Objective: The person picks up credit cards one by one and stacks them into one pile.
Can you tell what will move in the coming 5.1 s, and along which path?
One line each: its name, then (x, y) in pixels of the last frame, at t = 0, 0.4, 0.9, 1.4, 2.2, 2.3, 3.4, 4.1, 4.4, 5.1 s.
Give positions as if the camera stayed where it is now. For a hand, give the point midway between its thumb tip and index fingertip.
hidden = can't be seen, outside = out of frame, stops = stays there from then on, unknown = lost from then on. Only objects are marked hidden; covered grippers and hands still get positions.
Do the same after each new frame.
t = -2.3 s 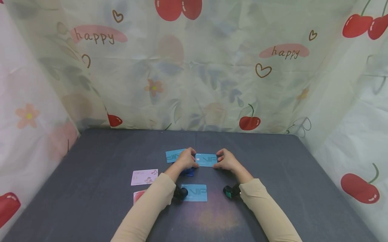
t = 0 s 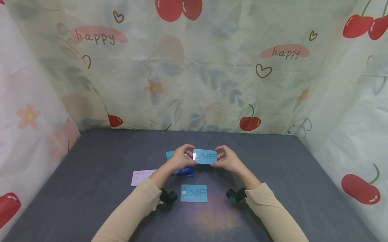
light blue VIP card: (205, 157) (203, 157) (201, 158) (200, 160) (197, 164) (197, 164) (195, 170) (195, 174) (195, 176) (194, 181)
left hand: (196, 154) (193, 154) (192, 156) (191, 157) (187, 161) (187, 162) (185, 168) (185, 171) (184, 173) (184, 178)
right hand: (213, 155) (211, 156) (209, 157) (209, 158) (206, 162) (205, 162) (204, 169) (205, 172) (205, 174) (204, 178)

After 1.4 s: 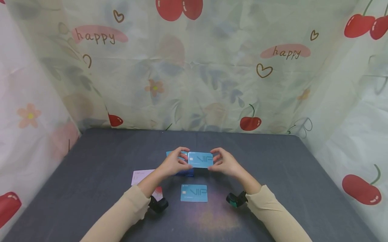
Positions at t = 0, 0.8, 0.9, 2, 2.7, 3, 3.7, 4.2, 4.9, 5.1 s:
light blue VIP card: (201, 160) (197, 164) (197, 164) (195, 170) (195, 174) (195, 176) (195, 181) (194, 183) (194, 186) (194, 187)
left hand: (191, 157) (188, 161) (187, 161) (185, 168) (185, 171) (185, 173) (184, 178) (184, 180) (184, 184) (185, 184)
right hand: (209, 158) (206, 162) (206, 162) (204, 169) (205, 172) (205, 174) (205, 178) (204, 181) (204, 183) (204, 184)

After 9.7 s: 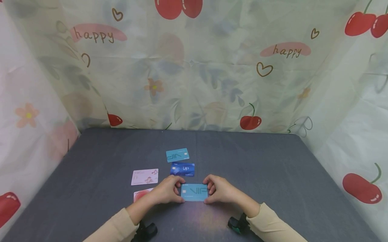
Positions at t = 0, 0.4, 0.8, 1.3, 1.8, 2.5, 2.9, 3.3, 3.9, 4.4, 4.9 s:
left hand: (185, 190) (186, 189) (182, 184) (179, 177) (174, 168) stops
right hand: (204, 190) (203, 188) (203, 184) (202, 176) (199, 167) (196, 167) (194, 166) stops

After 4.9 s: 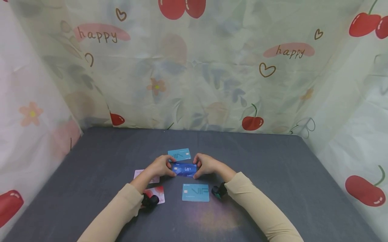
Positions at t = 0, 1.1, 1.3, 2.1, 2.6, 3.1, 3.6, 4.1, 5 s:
dark blue VIP card: (184, 169) (186, 167) (187, 167) (188, 164) (189, 162) (190, 161) (190, 161) (192, 161) (193, 167)
left hand: (177, 166) (178, 164) (179, 164) (180, 161) (180, 159) (180, 158) (181, 158) (182, 159) (183, 164)
right hand: (194, 169) (195, 166) (195, 165) (197, 163) (198, 160) (199, 160) (200, 160) (201, 160) (202, 166)

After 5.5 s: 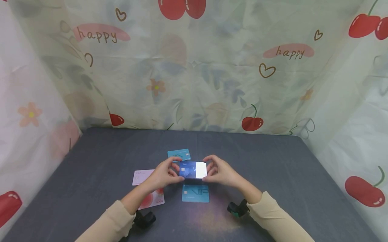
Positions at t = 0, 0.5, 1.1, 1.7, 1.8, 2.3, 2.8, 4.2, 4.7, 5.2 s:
dark blue VIP card: (193, 170) (193, 172) (194, 174) (195, 178) (195, 178) (195, 182) (195, 185) (196, 190) stops
left hand: (183, 167) (184, 169) (184, 172) (184, 176) (184, 176) (185, 180) (185, 182) (185, 187) stops
right hand: (203, 169) (204, 171) (204, 173) (205, 176) (205, 177) (205, 180) (205, 183) (205, 188) stops

